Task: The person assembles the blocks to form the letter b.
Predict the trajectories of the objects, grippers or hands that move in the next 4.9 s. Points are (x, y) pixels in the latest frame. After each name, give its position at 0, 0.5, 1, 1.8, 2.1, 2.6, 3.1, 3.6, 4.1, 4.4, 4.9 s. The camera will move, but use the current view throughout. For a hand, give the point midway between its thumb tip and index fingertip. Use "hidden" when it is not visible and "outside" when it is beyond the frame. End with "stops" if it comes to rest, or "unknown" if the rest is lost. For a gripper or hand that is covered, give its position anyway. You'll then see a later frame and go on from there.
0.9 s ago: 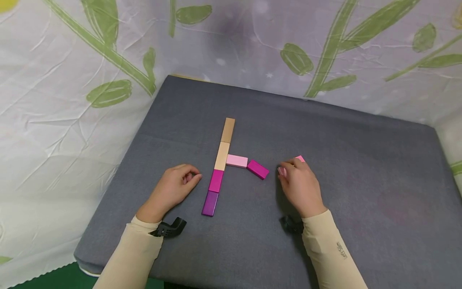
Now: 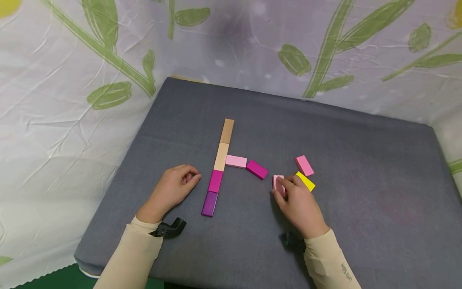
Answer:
pale pink block: (279, 185) (270, 190) stops
yellow block: (305, 181) (305, 181) (305, 181) (305, 181) (305, 181) (305, 181) (305, 181) (305, 181) (304, 181) (306, 183) (298, 206)
right hand: (271, 187) (264, 191) (263, 190) (262, 190) (262, 189) (262, 189) (264, 187) (282, 182) (300, 184) (302, 188) (295, 211)

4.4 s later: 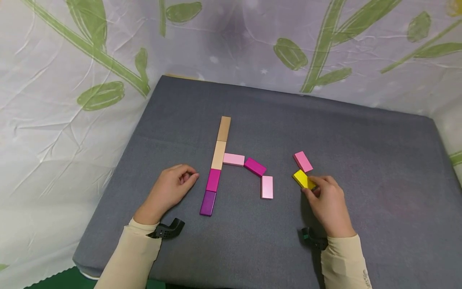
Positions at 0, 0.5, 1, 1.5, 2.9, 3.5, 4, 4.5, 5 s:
yellow block: (304, 181) (296, 204) (273, 216) (257, 215) (255, 210) stops
right hand: (301, 185) (294, 208) (273, 218) (258, 218) (258, 210) stops

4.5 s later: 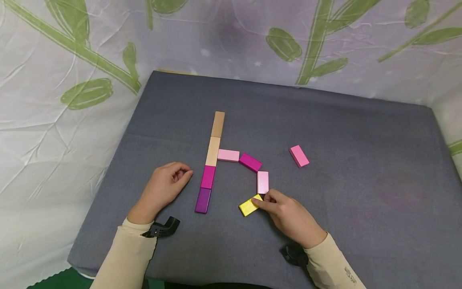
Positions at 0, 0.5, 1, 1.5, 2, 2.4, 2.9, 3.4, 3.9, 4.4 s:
right hand: (256, 205) (256, 204) (256, 204) (256, 205) (254, 206) (254, 205) (257, 201) (279, 180) (293, 160) (294, 159)

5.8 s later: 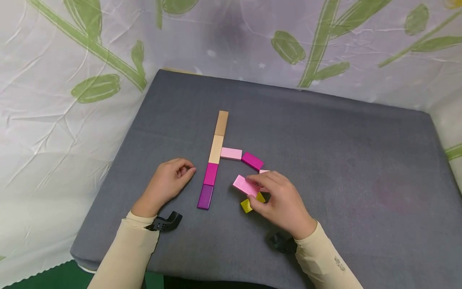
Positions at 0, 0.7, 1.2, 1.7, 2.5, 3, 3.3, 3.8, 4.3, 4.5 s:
bright pink block: (246, 186) (227, 204) (226, 206) (228, 206) (228, 206) (227, 205) (226, 204) stops
right hand: (245, 188) (226, 203) (225, 205) (226, 205) (225, 205) (225, 205) (224, 204) (223, 203) stops

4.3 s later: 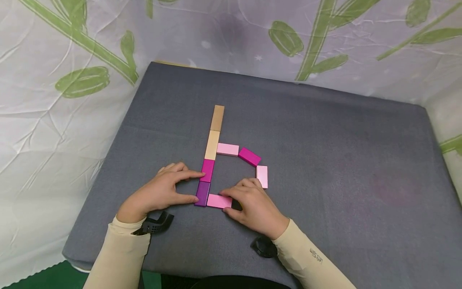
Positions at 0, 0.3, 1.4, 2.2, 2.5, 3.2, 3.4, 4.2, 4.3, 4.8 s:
right hand: (218, 201) (218, 202) (238, 203) (236, 201) (234, 202) (232, 203) (232, 203) (232, 202) (232, 202) (236, 195)

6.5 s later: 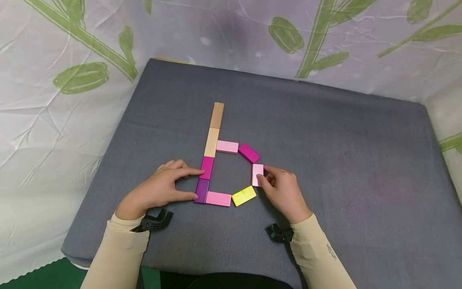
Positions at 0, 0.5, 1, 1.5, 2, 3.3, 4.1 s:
right hand: (256, 173) (256, 172) (259, 163) (249, 147) (236, 147) (250, 159) (249, 162)

